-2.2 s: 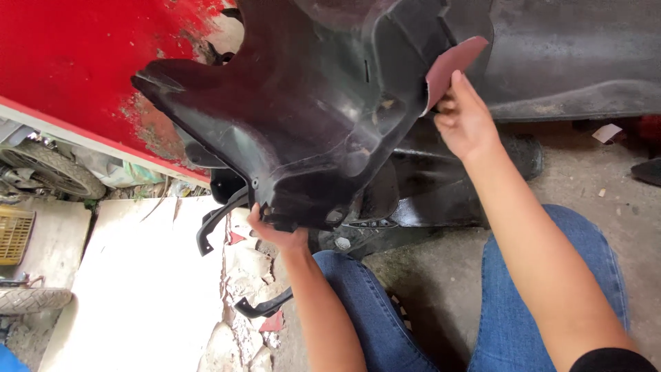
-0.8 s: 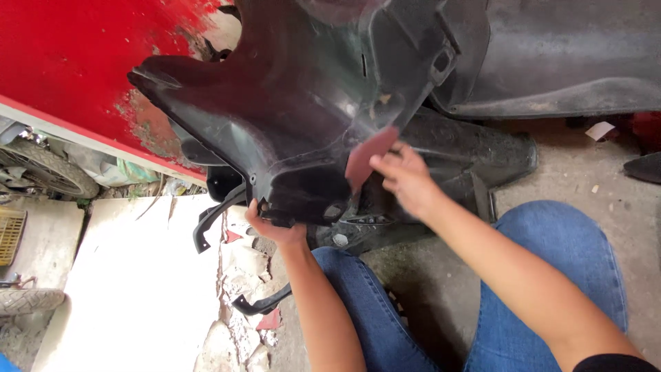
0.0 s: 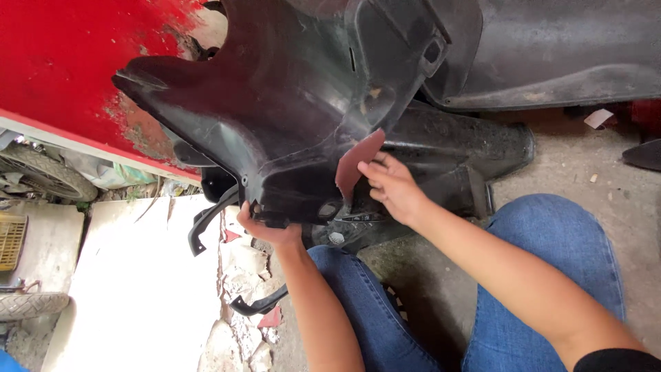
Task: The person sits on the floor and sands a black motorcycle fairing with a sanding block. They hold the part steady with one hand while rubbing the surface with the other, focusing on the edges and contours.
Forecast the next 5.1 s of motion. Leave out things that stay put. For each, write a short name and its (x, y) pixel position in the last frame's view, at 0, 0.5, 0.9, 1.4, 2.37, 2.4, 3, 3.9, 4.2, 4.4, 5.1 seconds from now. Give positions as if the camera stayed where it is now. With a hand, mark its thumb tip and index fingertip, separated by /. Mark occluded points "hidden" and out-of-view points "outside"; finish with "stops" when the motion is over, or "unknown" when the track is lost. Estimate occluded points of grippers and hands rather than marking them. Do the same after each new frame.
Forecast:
black plastic motorcycle fairing: (289, 81) (290, 82) (290, 80) (291, 82) (296, 80) (295, 81) (298, 80) (301, 76) stops
reddish-brown sandpaper sheet: (357, 162) (351, 168) (339, 189) (342, 198) (330, 185) (327, 189) (307, 183) (317, 183) (315, 176) (300, 189) (300, 177)
left hand: (287, 199)/(248, 201) (290, 200)/(249, 201) (290, 201)/(250, 202) (290, 200)/(251, 203) (255, 204)/(269, 177) (254, 204)/(270, 176) (253, 205)/(270, 176) (286, 201)/(250, 194) (247, 210)/(268, 178) (246, 210)/(267, 182) (246, 203)/(276, 168)
right hand: (365, 160)/(369, 148) (359, 171)/(368, 152) (345, 190)/(355, 170) (352, 202)/(366, 183) (329, 201)/(331, 172) (324, 205)/(327, 177) (308, 194)/(315, 165) (313, 207)/(314, 186) (313, 204)/(310, 182) (306, 213)/(301, 195) (298, 211)/(289, 183)

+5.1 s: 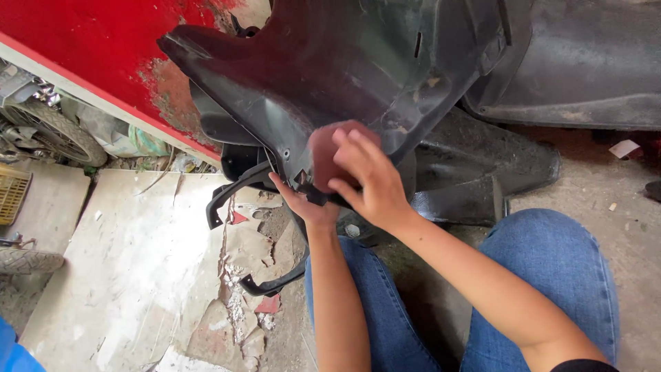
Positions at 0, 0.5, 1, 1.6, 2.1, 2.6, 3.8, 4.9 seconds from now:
reddish-brown sandpaper sheet: (339, 155) (329, 169) (325, 162) (335, 164) (348, 159) (360, 164) (350, 185) (387, 169)
left hand: (272, 177)/(306, 148) (275, 173)/(306, 149) (274, 169)/(310, 148) (273, 170)/(296, 143) (271, 174)/(293, 145) (270, 172)/(294, 140) (271, 177)/(293, 142) (277, 173)/(304, 140)
right hand: (329, 188)/(330, 158) (323, 203)/(320, 183) (327, 191)/(316, 171) (328, 199)/(327, 177) (343, 189)/(345, 158) (350, 192)/(354, 163) (353, 207)/(354, 185) (382, 190)/(396, 161)

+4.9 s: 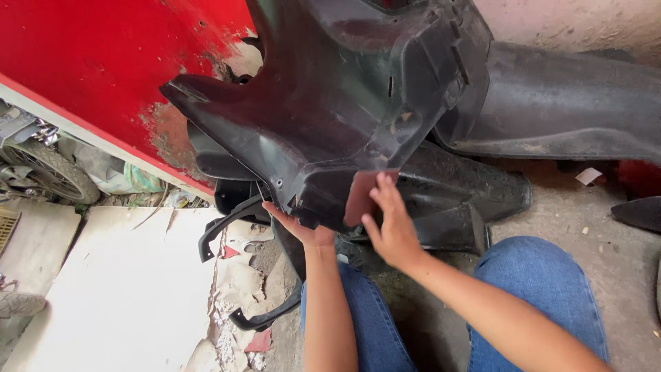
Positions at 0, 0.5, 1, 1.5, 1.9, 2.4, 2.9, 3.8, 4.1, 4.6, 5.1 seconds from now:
reddish-brown sandpaper sheet: (368, 196) (359, 210) (359, 199) (369, 178) (361, 180) (348, 194) (346, 199) (345, 191) (335, 192) (324, 185) (343, 165)
left hand: (265, 204)/(290, 172) (268, 204)/(297, 173) (276, 204)/(288, 180) (276, 197)/(300, 215) (276, 196)/(307, 172) (278, 195)/(306, 174) (279, 198)/(309, 176) (279, 197)/(309, 174) (281, 197)/(310, 174) (277, 203)/(309, 176) (276, 201)/(305, 188)
right hand: (365, 216)/(376, 189) (355, 229)/(367, 198) (354, 220)/(372, 188) (361, 204)/(390, 173) (354, 206)/(378, 177) (340, 217)/(352, 187) (342, 231)/(339, 197) (331, 226)/(339, 184) (327, 230)/(337, 191) (313, 226)/(335, 186) (323, 204)/(340, 179)

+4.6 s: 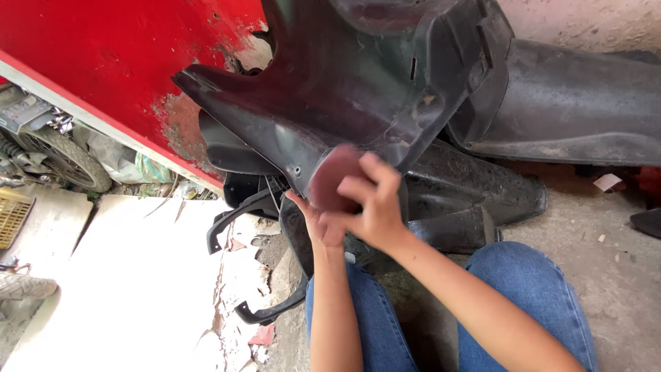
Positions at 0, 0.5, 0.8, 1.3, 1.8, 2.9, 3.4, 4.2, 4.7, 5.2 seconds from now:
reddish-brown sandpaper sheet: (338, 179) (357, 160) (363, 157) (339, 191) (351, 180) (349, 210) (393, 165) (364, 196) (348, 215) (359, 182)
right hand: (324, 219)/(348, 180) (335, 198)/(353, 174) (341, 198)/(362, 172) (333, 223)/(354, 192) (342, 216)/(361, 183) (351, 232)/(361, 206) (368, 203)/(399, 168) (357, 223)/(378, 200) (349, 239)/(367, 210) (350, 211)/(369, 185)

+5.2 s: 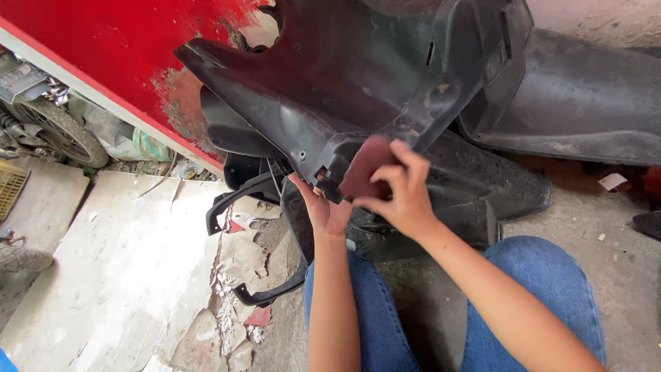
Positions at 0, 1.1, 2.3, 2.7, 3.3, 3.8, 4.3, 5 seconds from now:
black plastic motorcycle fairing: (359, 65) (358, 69) (344, 76) (339, 74) (340, 79) (362, 96) (341, 99) (345, 98)
reddish-brown sandpaper sheet: (369, 169) (335, 195) (364, 178) (370, 168) (482, 30) (566, 73) (520, 126) (479, 138)
left hand: (292, 177)/(326, 161) (288, 183)/(329, 170) (294, 177)/(309, 166) (305, 183)/(300, 165) (302, 185)/(296, 167) (254, 215)/(273, 178) (277, 196)/(290, 181) (281, 200)/(293, 180)
right hand: (357, 200)/(379, 173) (331, 226)/(349, 193) (366, 207)/(379, 174) (371, 195)/(385, 160) (494, 38)/outside (587, 105)/(638, 20) (477, 150)/(535, 135) (444, 172)/(474, 150)

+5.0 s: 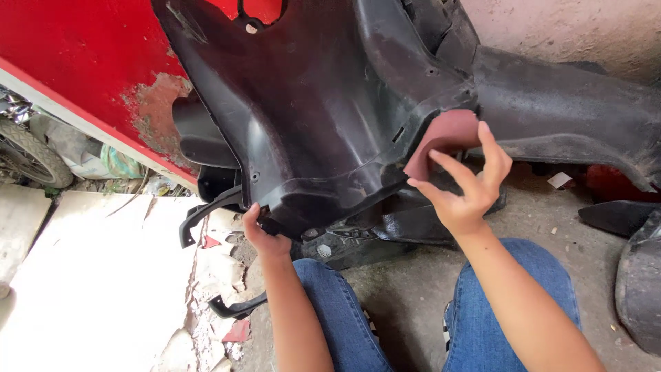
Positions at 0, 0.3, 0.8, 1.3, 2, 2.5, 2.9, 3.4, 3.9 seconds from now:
reddish-brown sandpaper sheet: (442, 142) (465, 115) (435, 117) (451, 109) (468, 99) (437, 112) (436, 103) (437, 89) (472, 83)
right hand: (411, 175)/(438, 153) (426, 148)/(473, 126) (409, 149)/(456, 124) (415, 151)/(451, 128) (425, 144)/(461, 116) (401, 142)/(435, 110) (407, 133)/(430, 105) (424, 123)/(463, 95) (443, 116)/(501, 93)

